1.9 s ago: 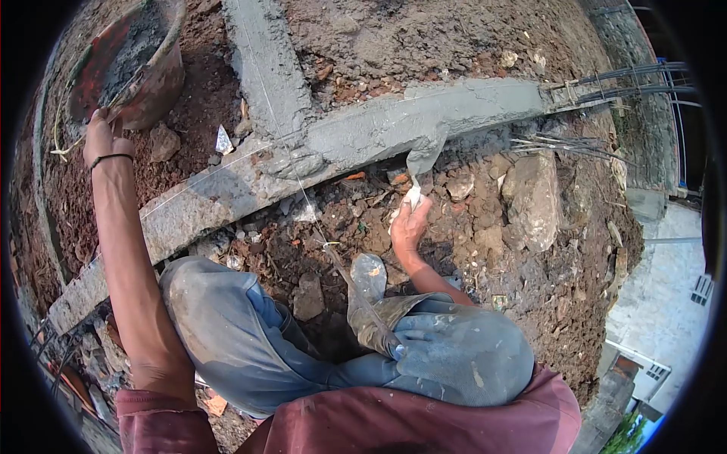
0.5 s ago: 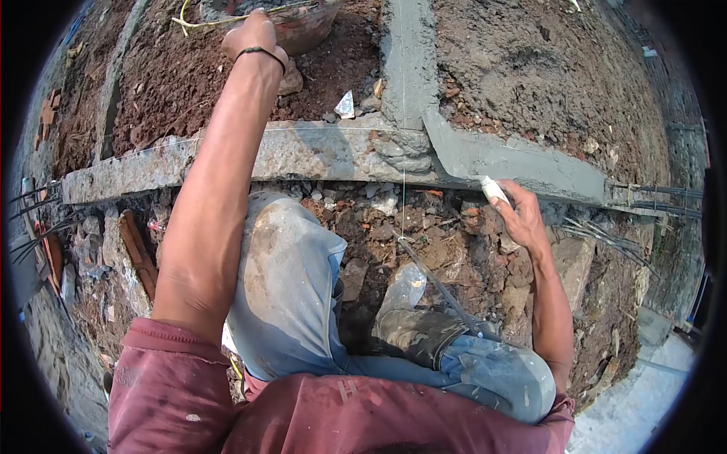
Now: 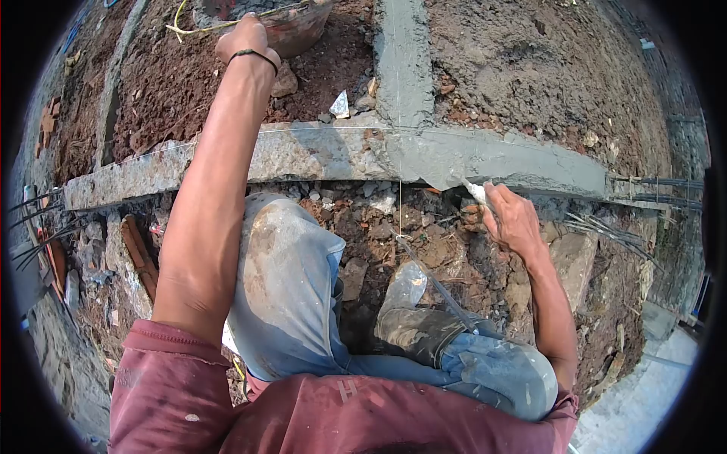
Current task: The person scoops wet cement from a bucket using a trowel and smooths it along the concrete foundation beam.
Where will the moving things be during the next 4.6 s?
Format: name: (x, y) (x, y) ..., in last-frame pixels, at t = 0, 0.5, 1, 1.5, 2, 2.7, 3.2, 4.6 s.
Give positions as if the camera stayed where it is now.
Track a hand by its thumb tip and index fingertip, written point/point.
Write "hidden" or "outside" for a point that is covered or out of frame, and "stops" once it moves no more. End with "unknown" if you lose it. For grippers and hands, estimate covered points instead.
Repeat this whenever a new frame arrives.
metal trowel with white handle: (441, 170) (431, 175) (449, 161) (475, 145) (460, 147) (527, 71) outside outside
red cement bucket with yellow handle: (273, 18) (269, 17) (268, 14) outside outside outside outside outside
left hand: (250, 12)/(250, 16) (249, 15)/(249, 18) (254, 14)/(251, 19) (252, 13)/(253, 16) (252, 14)/(252, 19) (249, 10)/(253, 18) (277, 31)/(273, 42) (271, 15)/(267, 32)
right hand: (490, 207)/(491, 185) (488, 203)/(488, 186) (494, 195)/(495, 182) (516, 187)/(520, 175) (500, 188)/(506, 179) (581, 146)/(595, 129) outside outside

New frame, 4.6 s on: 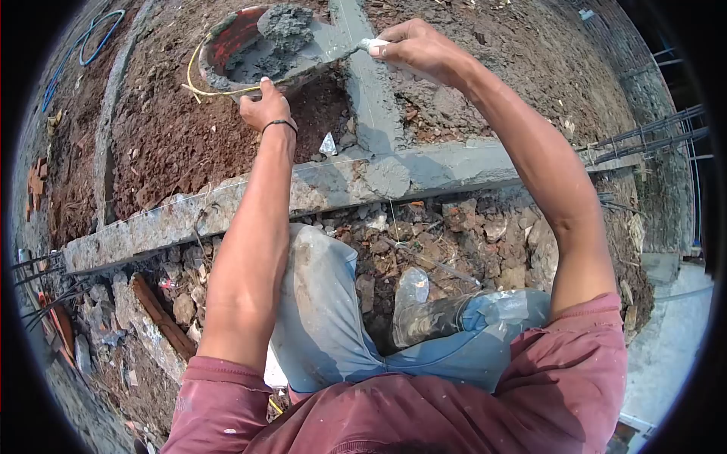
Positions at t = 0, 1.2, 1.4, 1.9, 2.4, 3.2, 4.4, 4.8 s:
metal trowel with white handle: (318, 48) (490, 161) (482, 183) (477, 190) (448, 196) (483, 186) (438, 194) (486, 182)
left hand: (266, 75)/(262, 90) (251, 70)/(251, 85) stops
right hand: (376, 48)/(377, 53) (518, 199)/(521, 183) (506, 221)/(509, 212) (495, 225)/(500, 215) (473, 228)/(477, 219) (498, 216)/(501, 214) (467, 224)/(468, 218) (504, 207)/(507, 207)

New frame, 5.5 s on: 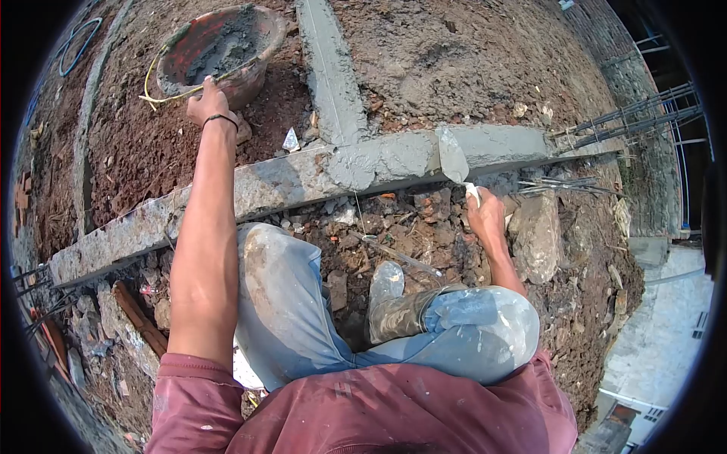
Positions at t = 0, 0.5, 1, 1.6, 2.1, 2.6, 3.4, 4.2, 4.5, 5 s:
metal trowel with white handle: (454, 162) (436, 174) (439, 175) (415, 181) (470, 179) (385, 203) (458, 181) (470, 170) (445, 176) (433, 175)
left hand: (210, 73)/(212, 88) (210, 71)/(212, 86) (210, 72)/(211, 86) (209, 72)/(211, 86) (207, 73)/(208, 82) (202, 74)/(208, 76) (198, 76)/(202, 77) (208, 73)/(208, 85) stops
right hand: (472, 191)/(474, 191) (455, 205)/(457, 203) (455, 206)/(460, 204) (440, 217)/(445, 205) (473, 216)/(474, 215) (413, 228)/(420, 225) (475, 207)/(481, 208) (489, 196)/(494, 199) (467, 203)/(475, 206) (458, 201)/(465, 204)

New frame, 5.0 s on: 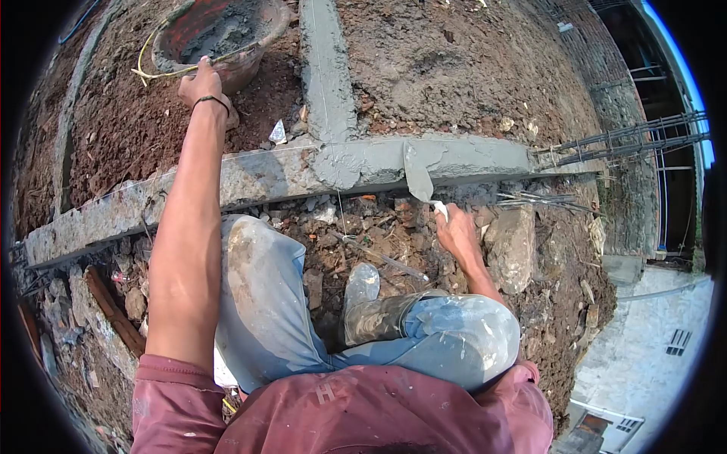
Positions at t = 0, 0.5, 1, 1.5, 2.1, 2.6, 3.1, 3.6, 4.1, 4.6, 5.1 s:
metal trowel with white handle: (419, 180) (456, 176) (420, 182) (374, 185) (454, 176) (450, 177) (468, 187) (375, 176) (357, 173) (334, 195) (339, 187)
right hand: (442, 208)/(448, 211) (470, 202)/(476, 207) (437, 213)/(446, 213) (398, 216)/(407, 211) (464, 202)/(471, 208) (461, 200)/(468, 206) (472, 213)/(478, 214) (399, 207)/(409, 206) (386, 204)/(399, 203) (373, 207)/(372, 220) (386, 196)/(379, 214)

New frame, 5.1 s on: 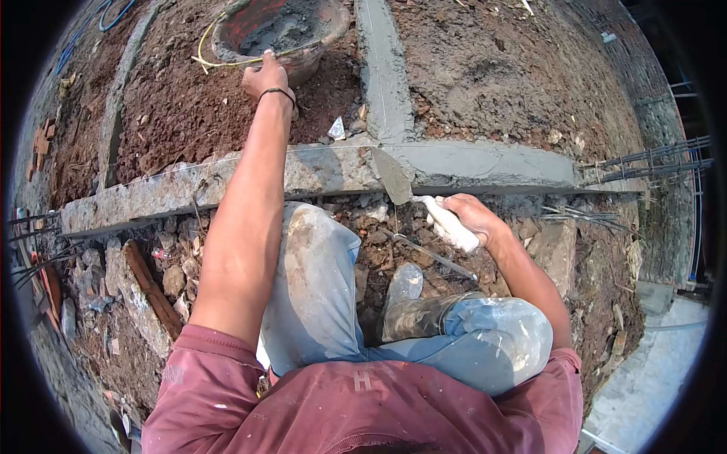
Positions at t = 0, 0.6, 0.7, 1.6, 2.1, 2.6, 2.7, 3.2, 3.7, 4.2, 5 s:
metal trowel with white handle: (396, 185) (387, 192) (388, 192) (486, 184) (555, 189) (530, 202) (507, 208) (425, 42) (311, 26) (294, 49) (551, 178)
red cement bucket with yellow handle: (279, 33) (282, 32) (282, 31) (284, 31) (282, 31) (280, 32) (281, 31) (297, 33) (289, 32) stops
left hand: (271, 49)/(267, 63) (269, 47)/(269, 64) (268, 46)/(270, 61) (264, 48)/(265, 58) (260, 49)/(260, 57) (256, 50)/(260, 54) (261, 51)/(263, 55) (298, 68)/(290, 81) (305, 69)/(298, 83) (303, 65)/(294, 76) (266, 48)/(267, 59)
right hand: (441, 198)/(433, 214) (429, 202)/(429, 219) (427, 203)/(429, 221) (498, 216)/(504, 216) (556, 208)/(559, 213) (531, 210)/(522, 210) (509, 219)/(501, 222) (486, 80)/(492, 66) (341, 30)/(342, 32) (330, 51)/(340, 59) (563, 203)/(568, 199)

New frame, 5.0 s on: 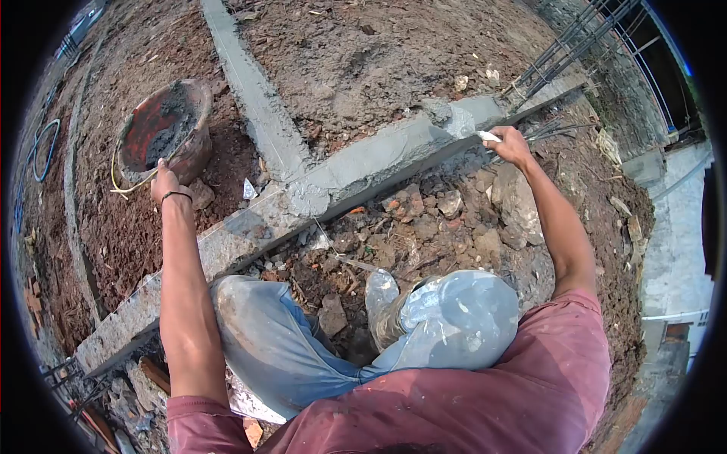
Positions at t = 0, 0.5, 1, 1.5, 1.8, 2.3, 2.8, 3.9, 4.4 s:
metal trowel with white handle: (460, 125) (469, 116) (452, 146) (439, 153) (452, 148) (441, 155) (443, 150) (410, 160) (459, 129)
right hand: (485, 142)/(489, 135) (498, 138)/(496, 131) (473, 162)/(478, 161) (463, 168)/(465, 178) (475, 167)/(481, 166) (460, 175)/(463, 178) (463, 167)/(469, 168) (437, 176)/(443, 176) (477, 142)/(484, 145)

